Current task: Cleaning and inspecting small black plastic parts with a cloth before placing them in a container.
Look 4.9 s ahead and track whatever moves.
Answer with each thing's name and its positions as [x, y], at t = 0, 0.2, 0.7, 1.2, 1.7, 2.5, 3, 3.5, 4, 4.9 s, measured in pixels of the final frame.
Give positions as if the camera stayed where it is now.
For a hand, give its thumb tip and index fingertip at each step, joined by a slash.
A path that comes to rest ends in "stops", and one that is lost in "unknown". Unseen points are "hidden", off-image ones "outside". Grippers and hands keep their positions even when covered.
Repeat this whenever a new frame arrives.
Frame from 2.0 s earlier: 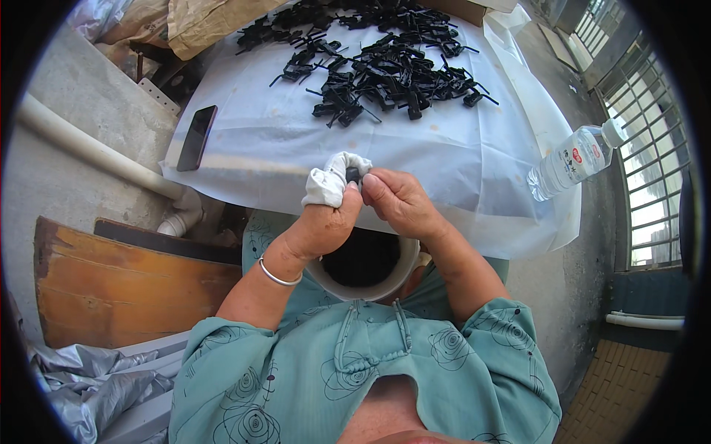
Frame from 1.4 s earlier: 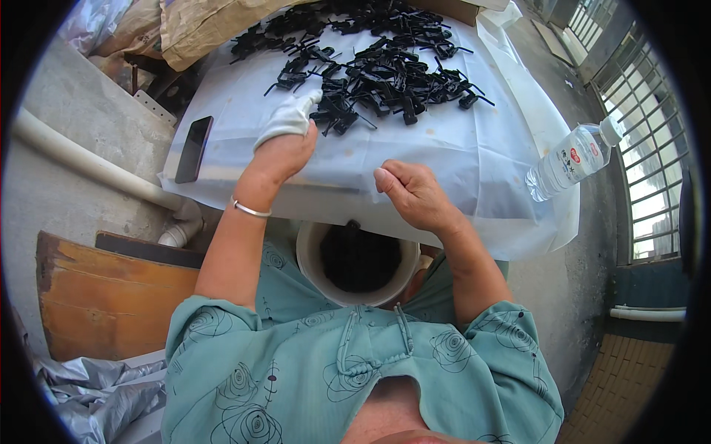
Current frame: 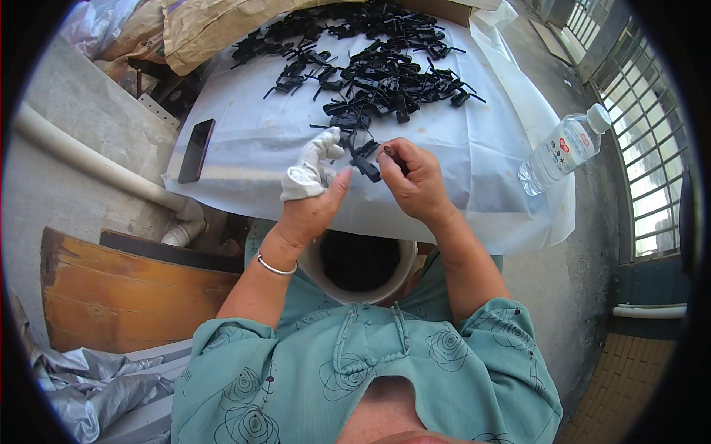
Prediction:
small metal trimming blade: [393, 159] [383, 163] [377, 177] [369, 194] [370, 191] [372, 187] [385, 180] [399, 173] [412, 167] [380, 190]
black plastic part: [366, 166] [372, 183] [373, 184] [359, 174] [356, 181] [338, 170] [352, 180] [346, 190] hidden hidden
black plastic part: [367, 149] [371, 147] [366, 149] [366, 149] [366, 149] [366, 149] [366, 149] [366, 149] [374, 178] [364, 165]
left hand: [353, 173]/[346, 141] [359, 171]/[356, 149] [353, 181]/[358, 170] [355, 182]/[355, 167] [359, 191]/[357, 170] [341, 173]/[344, 155] [358, 190]/[366, 176] [351, 200]/[350, 183] [352, 183]/[369, 168] [361, 177]/[361, 158]
right hand: [377, 160]/[379, 157] [370, 164]/[373, 158] [366, 192]/[373, 174] [356, 208]/[363, 183] [366, 184]/[371, 196] [369, 194]/[370, 188] [368, 185]/[373, 192] [351, 193]/[353, 203] [404, 161]/[412, 162] [360, 192]/[370, 181]

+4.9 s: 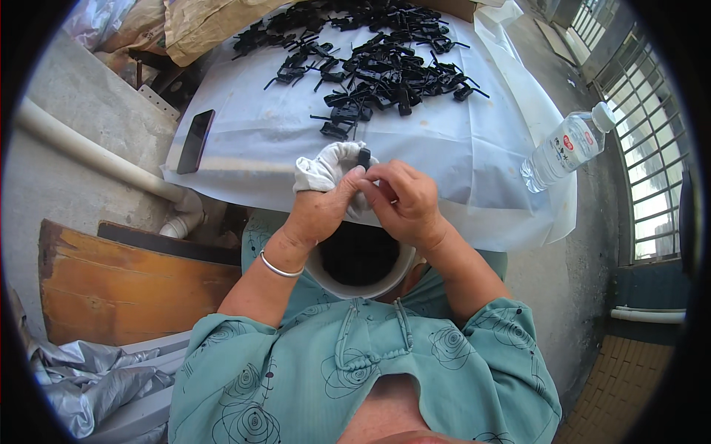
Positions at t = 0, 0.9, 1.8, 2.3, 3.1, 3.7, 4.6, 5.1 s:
black plastic part: [363, 159] [353, 166] [339, 173] hidden hidden hidden hidden hidden
black plastic part: [334, 131] [334, 131] [334, 131] [334, 131] [343, 149] [340, 164] [338, 159] [337, 167]
left hand: [360, 171]/[360, 152] [360, 178]/[357, 155] [343, 182]/[347, 164] [325, 173]/[328, 160] [319, 152]/[309, 131] [351, 179]/[358, 162] [346, 172]/[346, 149] [344, 177]/[340, 152]
right hand: [359, 186]/[369, 175] [366, 167]/[364, 178] [342, 179]/[349, 190] [362, 139]/[363, 134] [369, 174]/[364, 168] [347, 158]/[363, 156] [356, 159]/[360, 177] [348, 162]/[350, 177]

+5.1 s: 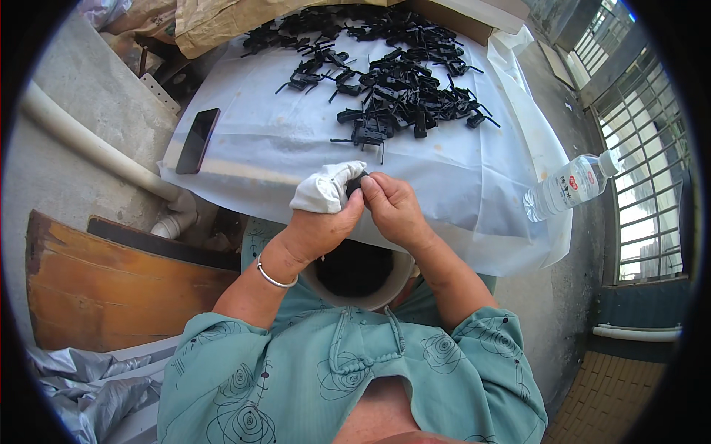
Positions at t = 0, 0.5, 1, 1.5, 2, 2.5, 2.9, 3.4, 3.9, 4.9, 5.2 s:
small metal trimming blade: hidden [376, 188] [382, 175] [386, 163] hidden hidden hidden [375, 184] hidden hidden hidden
black plastic part: [355, 184] [339, 165] [350, 175] hidden hidden hidden hidden hidden hidden hidden hidden
black plastic part: [373, 139] [373, 139] [373, 139] [373, 139] [363, 158] [363, 170] [357, 174] [346, 168] [354, 177] hidden hidden
black plastic part: [359, 134] [359, 134] [359, 134] [359, 134] [359, 134] [359, 134] [359, 134] [359, 134] [359, 134] [345, 146] [370, 170]
left hand: [358, 194]/[356, 168] [342, 173]/[349, 152] [353, 187]/[364, 170] [344, 204]/[346, 179] [358, 164]/[358, 144] [360, 181]/[365, 165] [357, 180]/[360, 162] [348, 178]/[357, 156] [354, 192]/[369, 171] [347, 155]/[341, 136] [366, 171]/[370, 159]
right hand: [363, 178]/[362, 193] [371, 192]/[370, 187] [365, 181]/[370, 193] [365, 163]/[369, 164] [370, 171]/[374, 166] [368, 167]/[375, 175] [361, 172]/[361, 187] [362, 188]/[363, 179] [357, 181]/[364, 183] [363, 175]/[369, 172] [369, 162]/[375, 165]

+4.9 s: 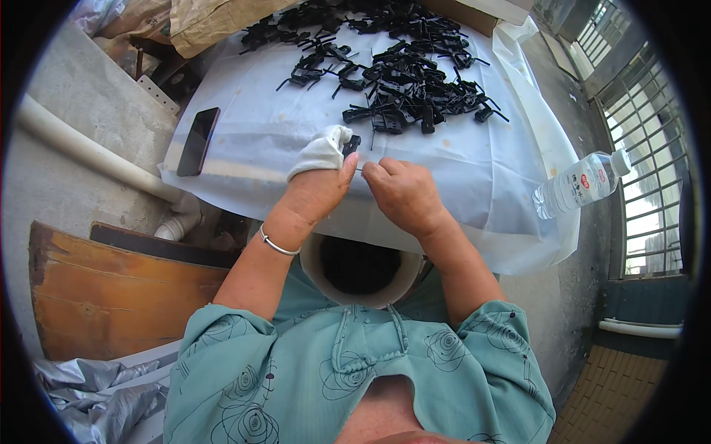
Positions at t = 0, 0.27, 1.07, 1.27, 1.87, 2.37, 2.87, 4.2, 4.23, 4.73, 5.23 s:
small metal trimming blade: hidden hidden hidden hidden [385, 178] hidden hidden hidden hidden [389, 178] [382, 160]
black plastic part: [351, 145] [377, 171] [369, 169] [372, 170] [356, 161] [369, 171] hidden hidden hidden hidden hidden
black plastic part: hidden hidden hidden hidden hidden hidden [389, 125] [375, 170] [374, 171] [358, 160] [366, 173]
left hand: [352, 153]/[346, 134] [373, 170]/[377, 157] [366, 178]/[368, 157] [371, 180]/[374, 159] [356, 167]/[362, 146] [365, 182]/[374, 163] [350, 207]/[356, 184] [375, 180]/[377, 157] [373, 181]/[375, 158] [363, 167]/[368, 146] [364, 184]/[370, 164]
right hand: [370, 174]/[376, 170] [376, 160]/[382, 163] [369, 167]/[369, 181] [377, 171]/[374, 187] [377, 183]/[379, 173] [372, 177]/[374, 187] [368, 146]/[385, 151] [377, 170]/[371, 189] [376, 171]/[370, 189] [383, 184]/[383, 175] [369, 178]/[373, 188]

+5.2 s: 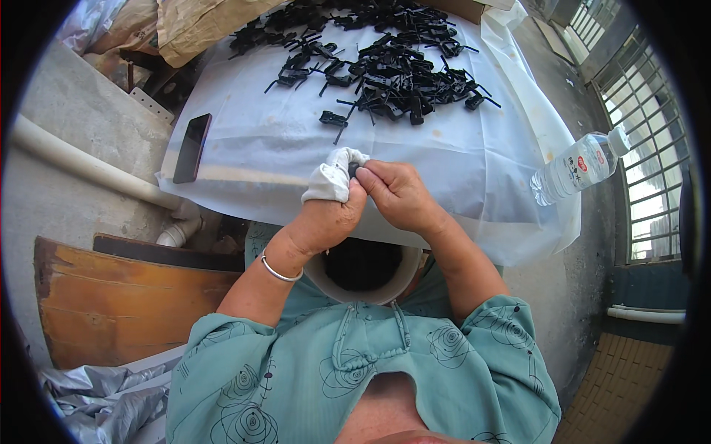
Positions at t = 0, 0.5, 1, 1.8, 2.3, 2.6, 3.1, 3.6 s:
small metal trimming blade: [371, 155] [365, 139] hidden hidden hidden [374, 175] hidden hidden
black plastic part: [332, 119] [332, 119] [344, 166] [370, 170] [359, 167] [337, 155] [360, 166] [352, 168]
left hand: [354, 180]/[358, 161] [325, 204]/[326, 182] [338, 151]/[338, 145] [364, 176]/[369, 157] [361, 176]/[360, 150] [346, 166]/[349, 146] [360, 176]/[369, 158] [353, 180]/[359, 160]
right hand: [358, 174]/[363, 184] [346, 145]/[350, 146] [362, 167]/[358, 160] [370, 161]/[377, 171] [363, 168]/[362, 182] [369, 182]/[370, 178] [367, 171]/[371, 181] [357, 172]/[361, 187]

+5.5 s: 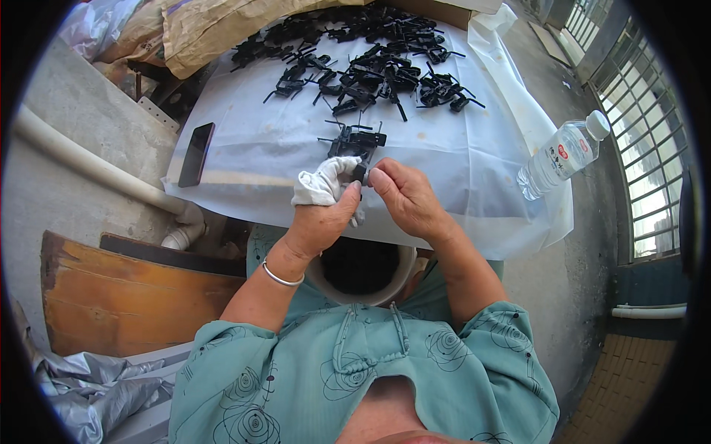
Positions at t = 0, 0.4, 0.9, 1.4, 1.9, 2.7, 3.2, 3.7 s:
black plastic part: [360, 173] [360, 177] [339, 177] [346, 195] hidden hidden hidden hidden
black plastic part: [363, 151] [363, 151] [363, 151] [363, 151] [352, 161] [355, 178] [333, 169] [350, 181]
left hand: [358, 185]/[361, 165] [360, 188]/[361, 166] [344, 184]/[350, 164] [348, 205]/[355, 186] [333, 189]/[330, 171] [356, 193]/[356, 174] [339, 177]/[342, 157] [354, 193]/[361, 177]
right hand: [370, 173]/[372, 181] [363, 177]/[356, 192] [366, 199]/[368, 196] [353, 201]/[359, 208] [367, 177]/[375, 176] [360, 184]/[365, 199] [363, 198]/[367, 195] [364, 188]/[371, 197]

